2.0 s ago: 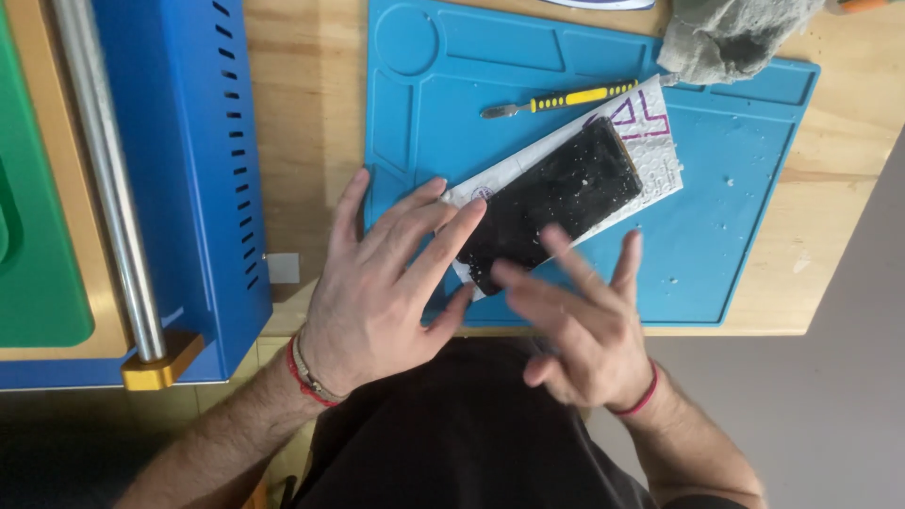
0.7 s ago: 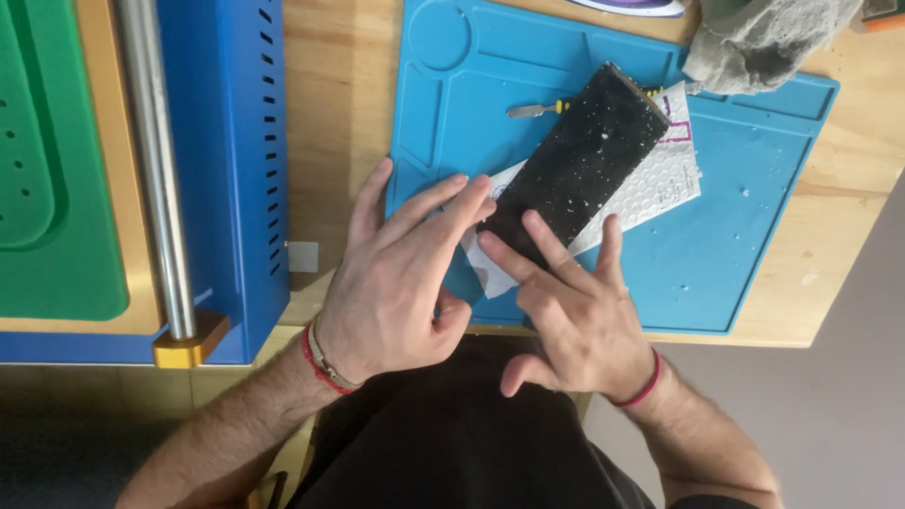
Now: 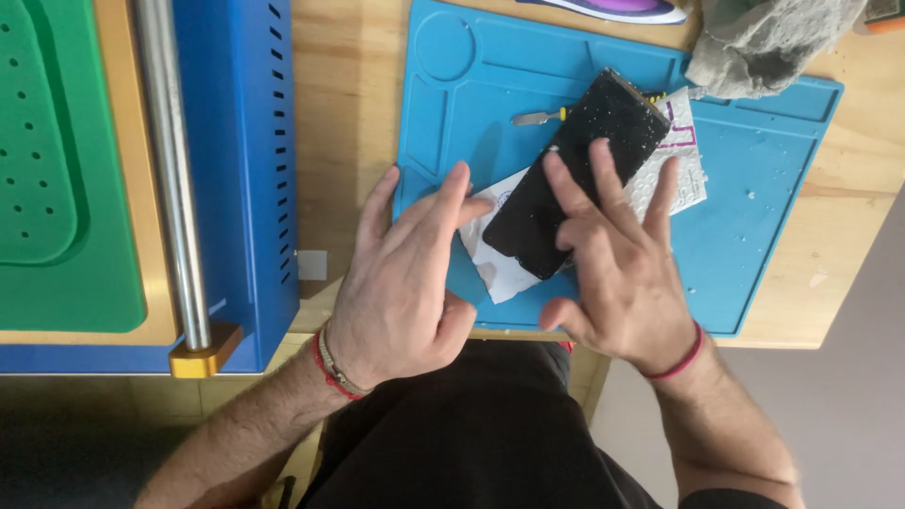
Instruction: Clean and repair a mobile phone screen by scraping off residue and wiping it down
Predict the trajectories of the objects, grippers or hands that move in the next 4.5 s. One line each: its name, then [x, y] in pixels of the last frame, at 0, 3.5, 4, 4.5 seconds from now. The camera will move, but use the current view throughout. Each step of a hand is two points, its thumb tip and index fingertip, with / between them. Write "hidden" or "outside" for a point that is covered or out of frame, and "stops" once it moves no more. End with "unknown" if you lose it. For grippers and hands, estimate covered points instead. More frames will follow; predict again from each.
black phone screen: [577, 173] [600, 165] stops
left hand: [447, 295]/[458, 175] outside [893, 473]/outside outside

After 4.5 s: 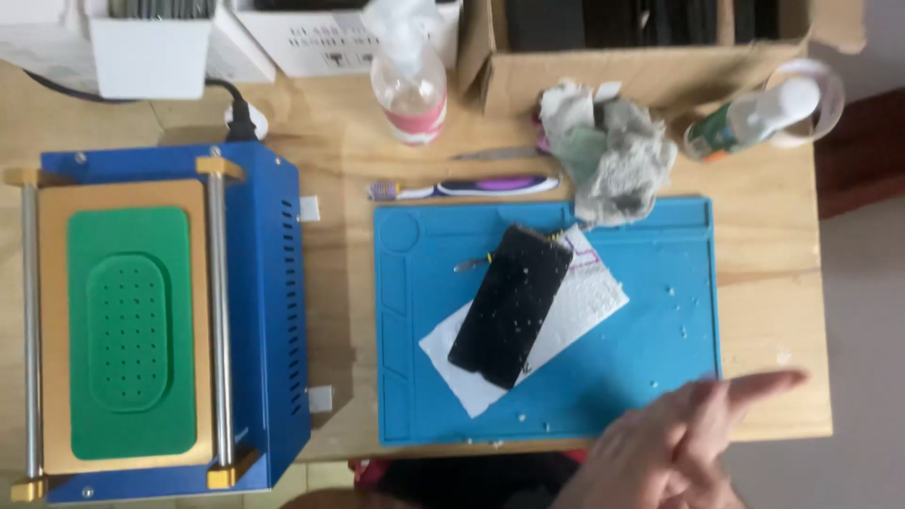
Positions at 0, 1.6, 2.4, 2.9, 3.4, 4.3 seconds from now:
black phone screen: [511, 305] [511, 305] outside [532, 364] stops
white padded plastic sleeve: [549, 325] [549, 325] [550, 347] [510, 379] [521, 364] [523, 368]
grey-green cleaning cloth: [611, 156] [611, 156] [611, 156] [611, 156] [611, 156] outside
left hand: [712, 423]/[710, 383] outside [500, 406]/[502, 315] [481, 459]/[423, 290] [491, 415]/[475, 313] outside
right hand: [706, 430]/[714, 352] [611, 300]/[588, 274] outside/[820, 185] [540, 417]/[548, 327] [579, 408]/[554, 328] outside

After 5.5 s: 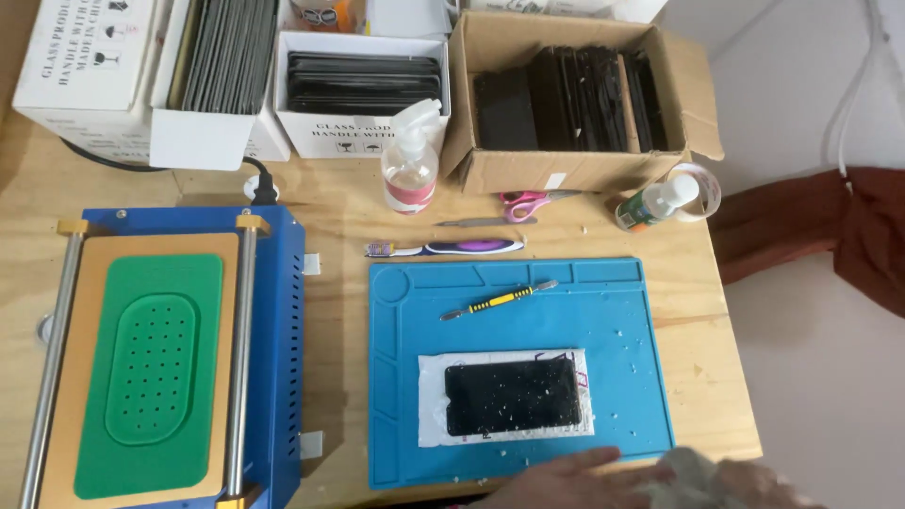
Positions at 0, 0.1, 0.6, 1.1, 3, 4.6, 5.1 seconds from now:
grey-green cleaning cloth: [693, 481] [726, 449] [564, 205] [563, 204] [734, 482] [665, 492] [631, 477]
left hand: outside/[667, 492] outside [452, 498]/[466, 432] [453, 468]/[460, 417] outside outside outside
right hand: outside outside/[738, 500] [541, 264]/[542, 191] [759, 193]/[722, 159] [846, 432]/[866, 430] unknown

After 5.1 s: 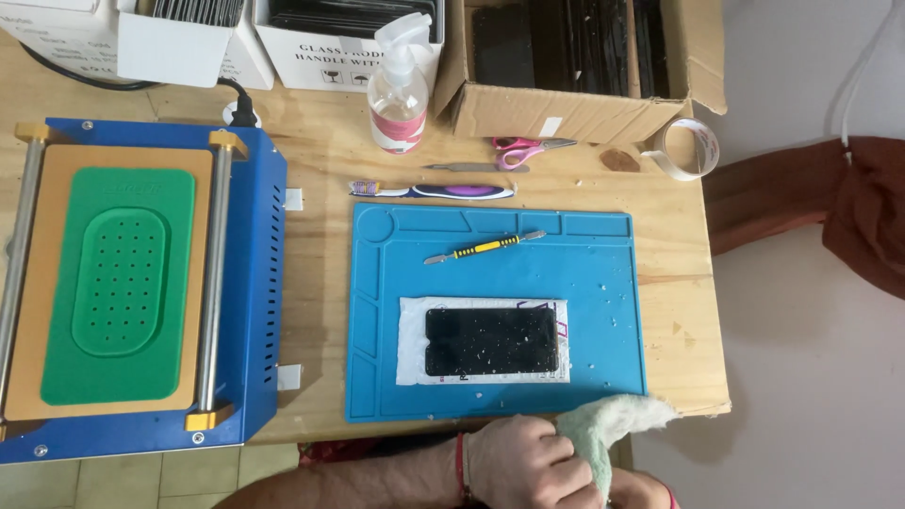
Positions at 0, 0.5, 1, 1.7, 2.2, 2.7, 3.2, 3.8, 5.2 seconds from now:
grey-green cleaning cloth: [605, 431] [608, 414] [576, 389] [611, 358] [557, 362] [559, 365] [546, 363] [548, 363] [639, 376]
small bottle with green and orange label: hidden hidden [665, 397] [577, 411] [626, 399] [628, 396] [612, 370] [612, 361] [621, 360]
white bottle cap: hidden hidden [704, 381] [574, 385] [642, 363] [643, 363] hidden hidden hidden
left hand: [589, 475]/[574, 481] [613, 472]/[585, 471] [575, 372]/[545, 418] [617, 426]/[602, 356] [544, 343]/[571, 333] [561, 359]/[575, 338] [523, 353]/[508, 317] [535, 344]/[552, 318] [611, 379]/[606, 333]

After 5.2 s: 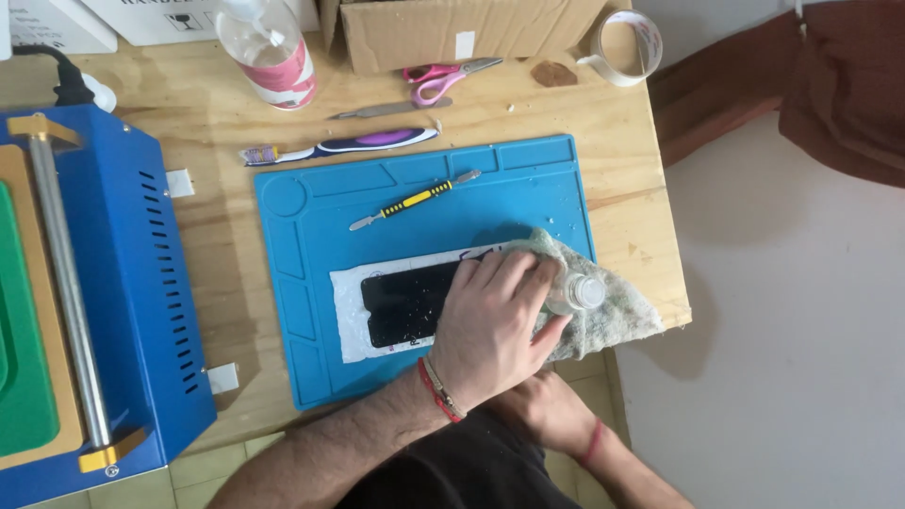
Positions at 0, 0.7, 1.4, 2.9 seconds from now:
grey-green cleaning cloth: [597, 304] [574, 292] [544, 299] [548, 286]
small bottle with green and orange label: [573, 293] [571, 288] [638, 329] [616, 337]
left hand: [566, 314]/[554, 266] [568, 320]/[550, 260] [519, 309]/[525, 267] [538, 317]/[558, 290]
right hand: [509, 405]/[495, 404] [687, 230]/[585, 224] [617, 361]/[624, 284] [576, 350]/[625, 306]

